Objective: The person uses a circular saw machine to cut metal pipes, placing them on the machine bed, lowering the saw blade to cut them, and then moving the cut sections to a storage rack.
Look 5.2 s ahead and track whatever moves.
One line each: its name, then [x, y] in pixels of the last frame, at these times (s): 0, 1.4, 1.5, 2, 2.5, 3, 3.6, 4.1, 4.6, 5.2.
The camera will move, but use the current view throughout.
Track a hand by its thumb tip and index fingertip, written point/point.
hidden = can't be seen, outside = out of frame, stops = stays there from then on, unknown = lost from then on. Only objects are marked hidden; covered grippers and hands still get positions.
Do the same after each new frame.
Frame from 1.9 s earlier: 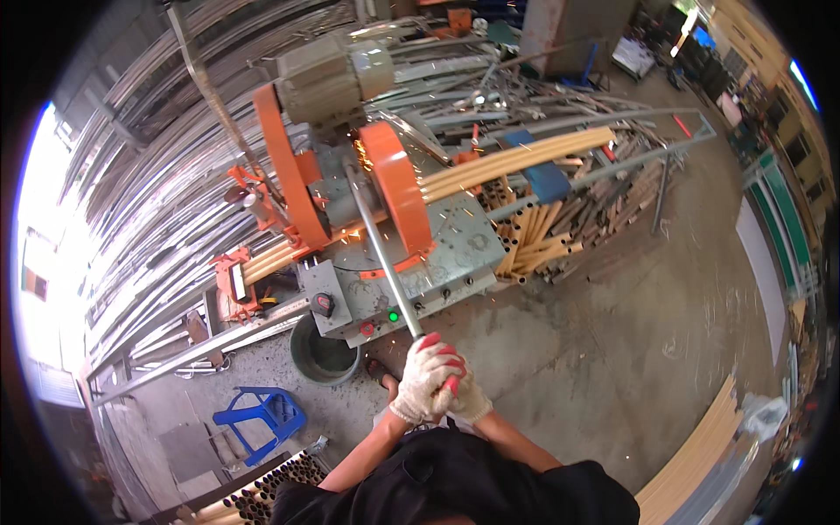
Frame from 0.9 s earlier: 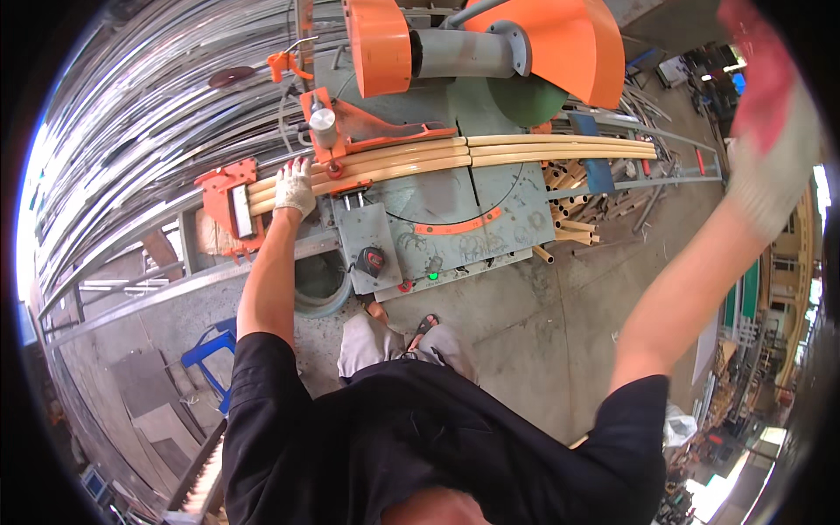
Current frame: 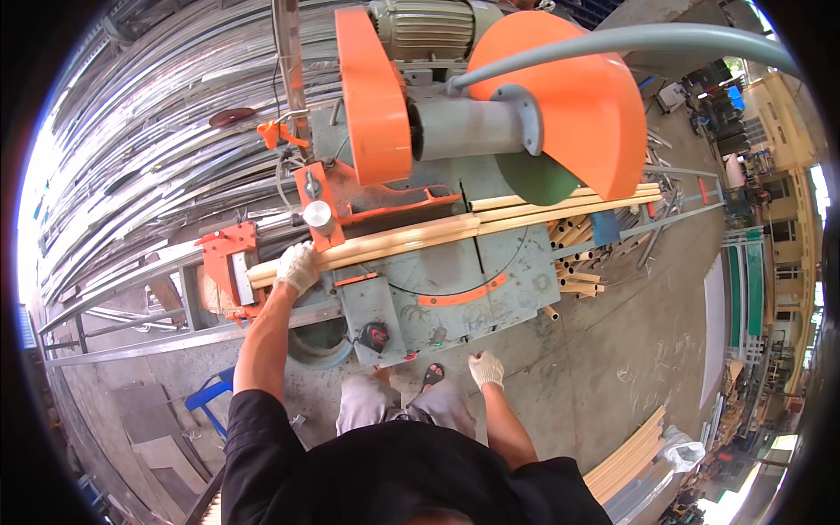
bunch of three tan pipe sections: [365, 247] [354, 492] outside outside outside outside outside hidden hidden hidden
left hand: [315, 265]/[315, 251] [373, 454]/[363, 451] [370, 487]/[353, 485] outside outside outside outside outside outside [386, 421]/[371, 406]
right hand: [470, 355]/[478, 358] [398, 468]/[395, 462] [400, 491]/[392, 484] [440, 517]/[420, 516] outside outside outside [377, 524]/[359, 521] [536, 236]/[535, 214] [521, 209]/[518, 200]

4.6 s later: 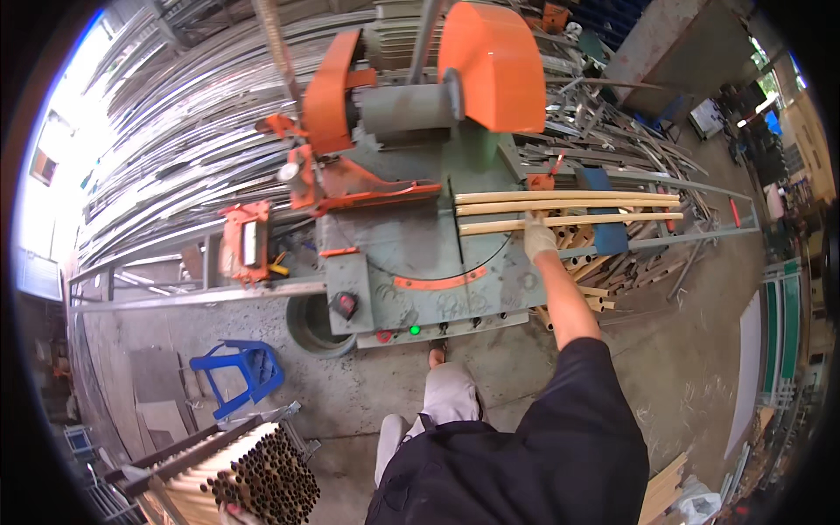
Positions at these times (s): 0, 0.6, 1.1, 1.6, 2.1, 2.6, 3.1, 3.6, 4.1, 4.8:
bunch of three long tan pipes: [571, 210] [558, 199] [456, 206] [386, 215] [368, 223] [393, 224] [372, 225] [378, 225] [383, 228] [397, 231]
left hand: [231, 504]/[222, 498] [346, 393]/[336, 376] [320, 290]/[317, 284] [328, 229]/[329, 232] [315, 228]/[321, 230] [307, 228]/[310, 231] [300, 227]/[302, 236] [300, 226]/[301, 236] [288, 231]/[291, 235] [296, 223]/[295, 233]
right hand: [528, 236]/[529, 215] [516, 212]/[515, 204] [418, 222]/[413, 205] [384, 239]/[379, 221] [354, 248]/[345, 217] [436, 236]/[446, 212] [434, 275]/[441, 251] [466, 386]/[469, 376] [472, 379]/[476, 381] [470, 349]/[475, 346]

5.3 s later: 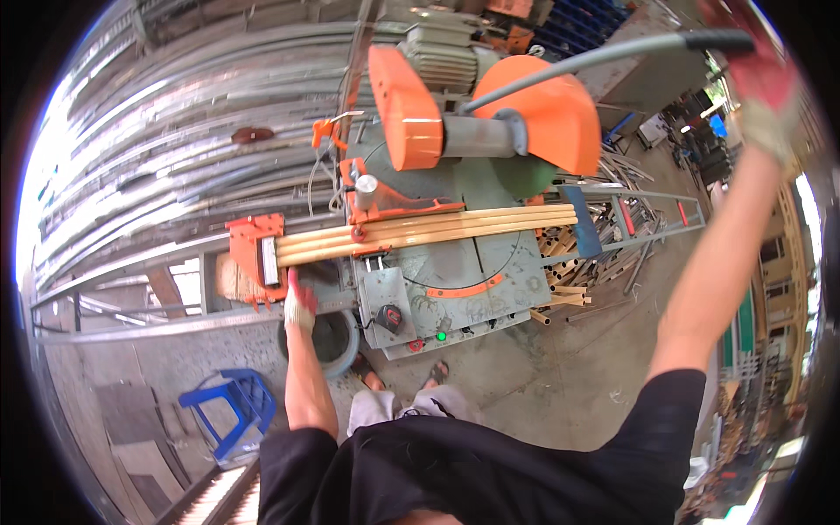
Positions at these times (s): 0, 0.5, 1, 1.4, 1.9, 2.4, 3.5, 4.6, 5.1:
orange chop saw head with lever handle: [501, 125] [536, 194] [501, 215] [475, 200] [468, 199] [460, 197] [437, 193] [469, 139] [477, 111]
left hand: [294, 273]/[297, 267] [320, 349]/[328, 346] [621, 401]/[617, 363] [589, 409]/[581, 386] [582, 409]/[575, 391] [584, 411]/[572, 394] [563, 415]/[557, 404] [748, 91]/[723, 97] unknown

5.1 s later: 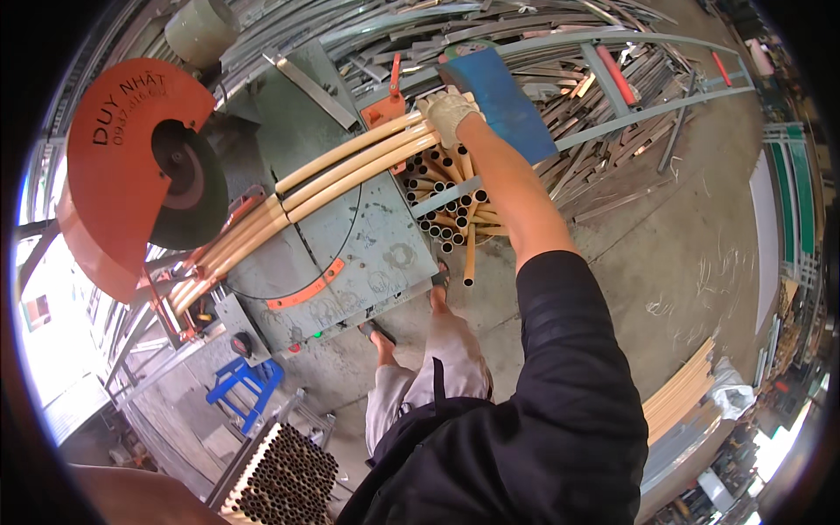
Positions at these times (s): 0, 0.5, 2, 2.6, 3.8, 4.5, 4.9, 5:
bunch of three short tan pipe offcuts: [374, 154] [509, 168] [473, 293] [448, 286] [448, 281] [451, 249] [458, 234] [463, 233]
large bunch of short tan pipes: [449, 199] [449, 199] [449, 199] [469, 196] [487, 198] stops
right hand: [447, 130]/[429, 106] [587, 186]/[582, 157] [474, 313]/[465, 322] [449, 291]/[435, 299] [459, 280]/[453, 286] [462, 249]/[460, 255] [460, 256]/[456, 257] [514, 249]/[507, 247]

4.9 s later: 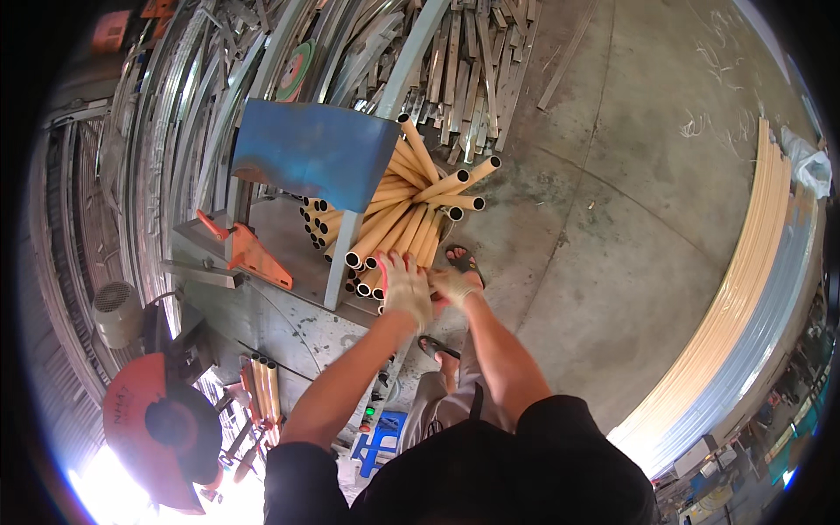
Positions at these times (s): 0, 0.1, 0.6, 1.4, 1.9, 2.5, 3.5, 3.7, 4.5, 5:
large bunch of short tan pipes: [394, 214] [391, 218] [382, 229] [391, 225] [389, 226] [388, 222] [397, 214] [389, 223] [395, 235] [392, 232]
left hand: [423, 302]/[414, 270] [416, 315]/[409, 285] [420, 293]/[417, 279] [441, 274]/[435, 254] [455, 247]/[454, 240] [403, 258]/[405, 243] [410, 276]/[406, 246] [409, 282]/[405, 253] [455, 249]/[450, 239] [500, 219]/[501, 208]
right hand: [435, 265]/[436, 263] [479, 216]/[474, 216] [465, 212]/[468, 204] [454, 215]/[456, 200] [467, 201]/[467, 186] [420, 252]/[424, 236] [430, 123]/[429, 117] [396, 116]/[391, 123] [431, 147]/[420, 137] [434, 126]/[421, 142]

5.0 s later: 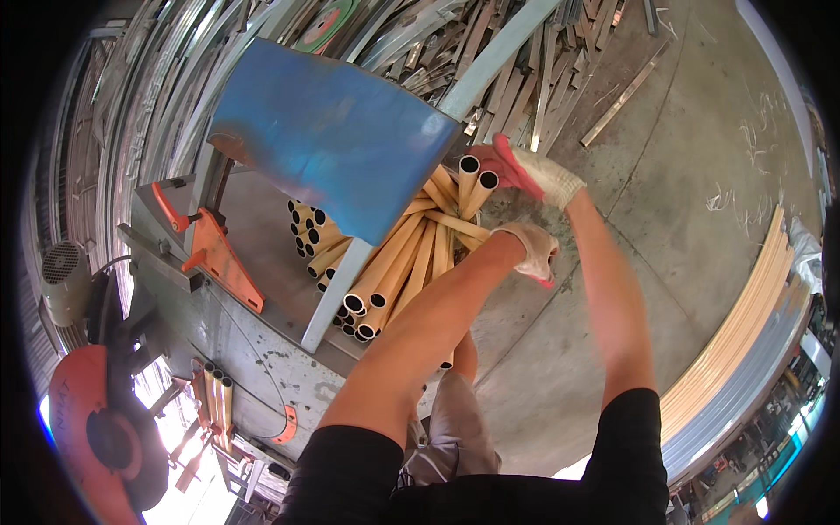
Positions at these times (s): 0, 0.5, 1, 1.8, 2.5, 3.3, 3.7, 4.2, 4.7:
left hand: [536, 276]/[538, 260] [423, 306]/[422, 298] [422, 303]/[420, 294] [436, 185]/[423, 172] [429, 185]/[416, 177] [474, 280]/[442, 230] [465, 319]/[446, 260] [494, 323]/[471, 272] [438, 321]/[424, 289]
right hand: [498, 144]/[471, 157] [422, 117]/[422, 120] [422, 165]/[416, 157] [424, 162]/[416, 149] [419, 165]/[411, 146] [468, 214]/[454, 212] [500, 279]/[466, 270] [494, 247]/[480, 240] [452, 271]/[451, 265]

